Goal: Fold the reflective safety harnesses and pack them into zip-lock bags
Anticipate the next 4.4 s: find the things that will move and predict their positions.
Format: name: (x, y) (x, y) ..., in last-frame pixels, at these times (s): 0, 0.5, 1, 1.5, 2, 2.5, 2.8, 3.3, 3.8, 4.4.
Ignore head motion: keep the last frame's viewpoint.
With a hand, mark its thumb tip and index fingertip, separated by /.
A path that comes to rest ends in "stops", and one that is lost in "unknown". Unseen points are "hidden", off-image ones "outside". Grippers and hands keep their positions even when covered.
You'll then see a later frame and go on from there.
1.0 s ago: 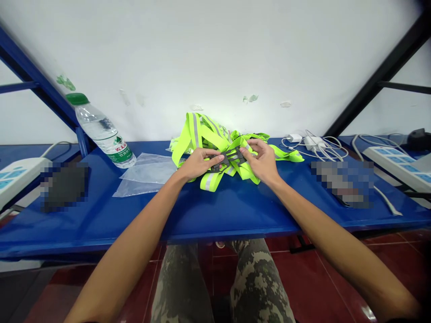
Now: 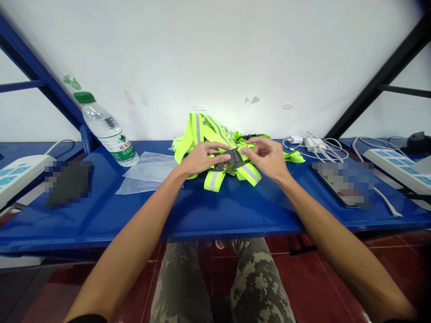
neon yellow reflective harness with black buckle: (221, 154) (220, 156) (229, 156) (229, 155) (296, 84) (295, 73) (251, 158) (248, 166) (241, 163) (244, 166)
left hand: (233, 157)/(231, 150) (216, 155)/(214, 146) (193, 151)/(191, 143) (188, 139)/(181, 132) (213, 52)/(193, 63) (223, 95)/(218, 88) (201, 166)/(205, 164) (224, 194)/(222, 178) (215, 176)/(215, 176) (216, 166)/(212, 158)
right hand: (242, 148)/(244, 143) (259, 163)/(270, 164) (284, 154)/(297, 155) (291, 150)/(294, 141) unknown

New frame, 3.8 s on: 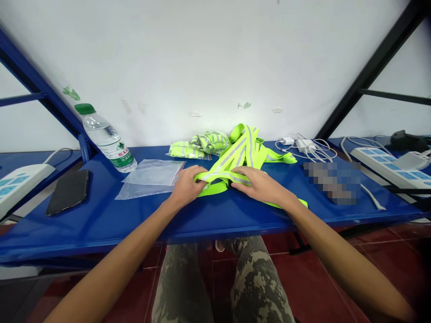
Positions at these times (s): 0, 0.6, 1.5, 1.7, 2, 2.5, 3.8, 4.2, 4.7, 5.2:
neon yellow reflective harness with black buckle: (234, 166) (237, 169) (236, 170) (237, 170) (236, 170) (234, 157) (254, 139) (273, 69) (251, 171) (250, 163)
left hand: (210, 179)/(211, 179) (211, 169)/(208, 162) (208, 176)/(212, 168) (208, 188)/(209, 185) (213, 197)/(206, 188) (218, 162)/(220, 151) (199, 146)/(202, 142) (181, 66)/(186, 48) (223, 186)/(225, 177) (239, 171)/(246, 160)
right hand: (233, 186)/(229, 175) (259, 164)/(253, 159) (229, 175)/(230, 176) (238, 179)/(242, 181) (235, 189)/(233, 173) (221, 170)/(227, 155) unknown

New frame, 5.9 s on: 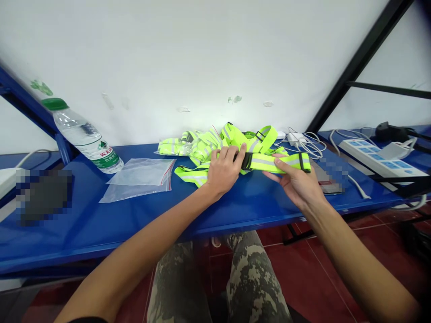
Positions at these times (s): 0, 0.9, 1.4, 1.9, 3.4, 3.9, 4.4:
neon yellow reflective harness with black buckle: (246, 159) (245, 168) (241, 175) (235, 163) (231, 160) (223, 157) (222, 155)
left hand: (240, 165)/(245, 147) (265, 204)/(256, 170) (259, 204)/(259, 176) (234, 178)/(240, 159) (210, 129)/(203, 101) (180, 121)/(166, 112) unknown
right hand: (272, 159)/(276, 155) (296, 161)/(286, 164) (231, 157)/(243, 159) (243, 101)/(246, 105) (267, 176)/(262, 163) (260, 172)/(260, 158) (269, 163)/(277, 170)

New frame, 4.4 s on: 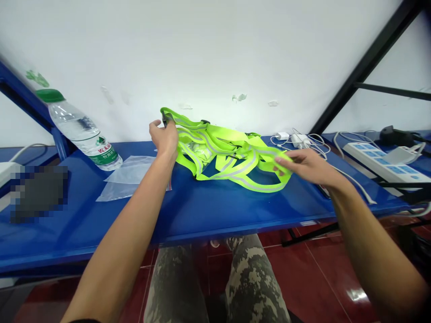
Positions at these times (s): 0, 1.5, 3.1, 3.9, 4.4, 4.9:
neon yellow reflective harness with black buckle: (226, 154) (233, 167) (254, 172) (244, 128) (236, 158) (225, 68)
right hand: (276, 164)/(283, 171) (240, 153)/(230, 126) unknown

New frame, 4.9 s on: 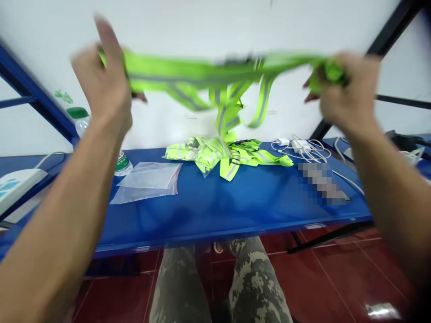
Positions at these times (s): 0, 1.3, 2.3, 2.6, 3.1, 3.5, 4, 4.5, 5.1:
neon yellow reflective harness with black buckle: (226, 85) (230, 176) (224, 172) (224, 173) (224, 173) (223, 172) (221, 174) (228, 168) (232, 174)
right hand: (318, 77)/(307, 80) (273, 196)/(273, 183) (238, 201)/(230, 190) (238, 199)/(232, 196) (224, 202)/(217, 193) (221, 200)/(215, 195) (222, 201)/(215, 195) (229, 207)/(225, 205) (245, 207)/(238, 200)

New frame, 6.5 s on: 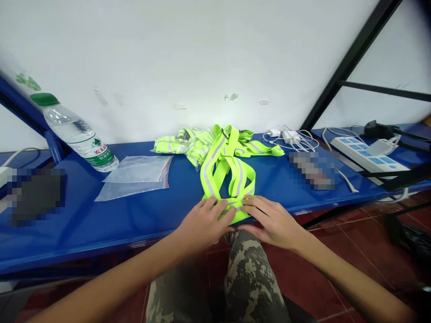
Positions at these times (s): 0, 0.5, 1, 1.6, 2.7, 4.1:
left hand: (233, 228)/(233, 211) (234, 205)/(231, 197) (235, 205)/(235, 194) (236, 195)/(237, 189) (227, 173)/(229, 169) (226, 173)/(223, 179)
right hand: (242, 229)/(240, 213) (242, 203)/(236, 196) (247, 183)/(244, 178) (246, 171)/(240, 167) (239, 179)/(236, 176) (231, 180)/(238, 187)

